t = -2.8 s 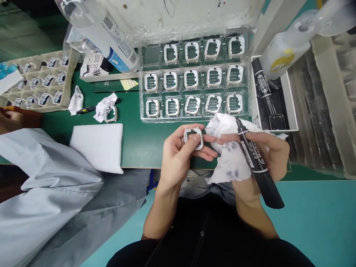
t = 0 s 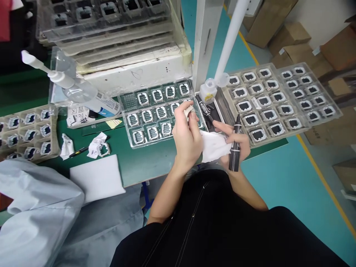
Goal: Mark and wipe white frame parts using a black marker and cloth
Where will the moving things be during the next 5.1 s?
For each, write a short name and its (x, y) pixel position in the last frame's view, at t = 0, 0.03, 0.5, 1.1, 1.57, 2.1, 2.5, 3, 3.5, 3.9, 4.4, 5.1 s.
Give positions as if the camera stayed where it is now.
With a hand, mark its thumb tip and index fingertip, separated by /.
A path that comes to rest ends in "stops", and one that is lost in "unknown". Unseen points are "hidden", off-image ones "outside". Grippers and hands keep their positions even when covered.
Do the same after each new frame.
black marker: (235, 145) (234, 144) (239, 137) (232, 135) (214, 144) (235, 140) (226, 144) (230, 133) (240, 120) (224, 90) (226, 84) (224, 85)
small white wiping cloth: (215, 147) (214, 146) (226, 142) (218, 133) (205, 142) (224, 132) (221, 132) (218, 126) (230, 111) (221, 84) (219, 84) (217, 85)
white frame part: (189, 111) (188, 111) (198, 116) (185, 126) (178, 126) (204, 137) (201, 138) (202, 132) (204, 146) (184, 140) (183, 145) (184, 144)
left hand: (193, 112)/(192, 103) (193, 112)/(192, 103) (202, 119)/(202, 107) (191, 127)/(188, 114) (186, 124)/(178, 111) (208, 134)/(207, 123) (204, 138)/(201, 128) (204, 133)/(203, 120) (204, 145)/(209, 135) (184, 142)/(186, 133) (186, 146)/(186, 136) (186, 146)/(186, 136)
right hand: (218, 154)/(223, 144) (218, 152)/(223, 141) (221, 132)/(229, 133) (216, 131)/(224, 126) (199, 140)/(202, 136) (214, 124)/(224, 126) (212, 129)/(226, 127) (213, 117)/(221, 120) (225, 105)/(235, 108) (216, 81)/(221, 83) (218, 82)/(221, 82) (218, 83)/(221, 83)

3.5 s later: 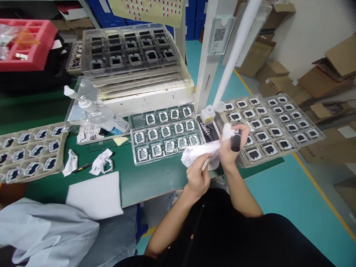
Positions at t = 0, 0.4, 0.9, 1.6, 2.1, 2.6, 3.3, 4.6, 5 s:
black marker: (236, 141) (221, 115) (222, 110) (220, 111) (222, 110) (222, 110) (233, 132) (232, 170) (225, 168)
small white wiping cloth: (227, 133) (218, 110) (216, 109) (215, 110) (216, 110) (215, 111) (222, 126) (223, 164) (217, 167)
white frame part: (205, 164) (186, 158) (186, 163) (186, 162) (186, 161) (187, 161) (182, 157) (210, 169) (194, 166)
left hand: (205, 163)/(210, 154) (187, 160)/(188, 151) (188, 164)/(189, 154) (188, 164)/(188, 154) (188, 163)/(188, 153) (188, 163)/(190, 154) (184, 154)/(185, 149) (213, 172)/(213, 162) (200, 165)/(198, 160)
right hand: (223, 129)/(231, 131) (214, 108)/(218, 110) (216, 108)/(218, 108) (215, 109)/(218, 109) (217, 109)/(218, 108) (216, 109)/(218, 109) (216, 120)/(218, 119) (220, 163)/(226, 163) (216, 159)/(221, 168)

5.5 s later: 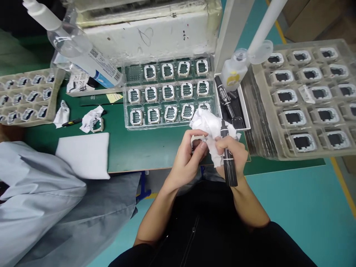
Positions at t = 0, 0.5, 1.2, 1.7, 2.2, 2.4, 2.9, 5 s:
black marker: (229, 156) (227, 153) (227, 153) (227, 152) (227, 152) (234, 149) (227, 151) (248, 158)
small white wiping cloth: (215, 151) (214, 152) (215, 153) (214, 153) (214, 153) (221, 150) (214, 153) (236, 160)
white frame part: (199, 142) (199, 145) (200, 146) (200, 145) (201, 146) (202, 150) (198, 151) (195, 149)
left hand: (206, 143)/(207, 136) (206, 146)/(206, 141) (209, 148)/(207, 146) (209, 148)/(207, 145) (210, 149)/(207, 147) (214, 157)/(208, 148) (208, 160)/(201, 152) (201, 157)/(197, 149)
right hand: (212, 148)/(220, 158) (209, 148)/(221, 156) (211, 152)/(222, 156) (208, 146)/(222, 155) (207, 151)/(221, 155) (211, 142)/(227, 152) (202, 145)/(220, 152) (230, 155)/(231, 143)

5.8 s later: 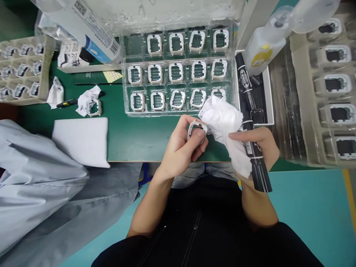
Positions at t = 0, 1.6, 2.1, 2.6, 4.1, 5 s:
black marker: (256, 158) (250, 150) (260, 154) (258, 156) hidden hidden
small white wiping cloth: (239, 156) (232, 151) (241, 157) (240, 158) hidden hidden
white frame part: (197, 131) (213, 135) (210, 135) (212, 138) (194, 130) (201, 127)
left hand: (209, 128)/(199, 129) (215, 140)/(216, 135) (215, 138)/(212, 137) (215, 142)/(216, 136) (203, 125)/(202, 121) (204, 129)/(206, 126)
right hand: (241, 151)/(230, 137) (226, 142)/(224, 139) (239, 147)/(232, 139) (231, 141)/(232, 137) unknown

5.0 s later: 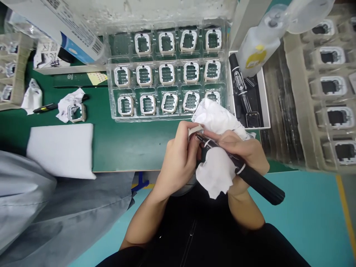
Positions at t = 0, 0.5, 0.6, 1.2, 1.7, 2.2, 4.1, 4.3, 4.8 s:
left hand: (198, 134)/(200, 131) (202, 134)/(201, 132) (202, 134)/(201, 132) (200, 136)/(200, 134) (201, 136)/(199, 138) stops

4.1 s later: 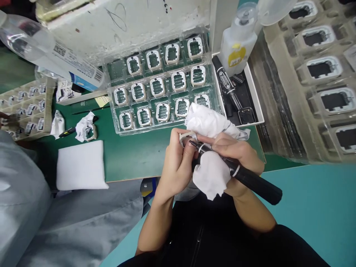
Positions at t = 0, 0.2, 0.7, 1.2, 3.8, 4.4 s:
black marker: hidden (235, 170) (234, 169) (234, 169) hidden (250, 172)
small white wiping cloth: hidden (210, 174) (209, 171) (209, 171) hidden (228, 173)
white frame part: (189, 139) (189, 138) (190, 138) (191, 138) (114, 68) (114, 68)
white frame part: (90, 133) (90, 133) (90, 133) (90, 133) hidden (96, 125)
left hand: (192, 139)/(193, 140) (193, 138)/(194, 140) (195, 140)/(194, 140) (195, 141)/(194, 141) (77, 112)/(85, 109) (105, 124)/(105, 129)

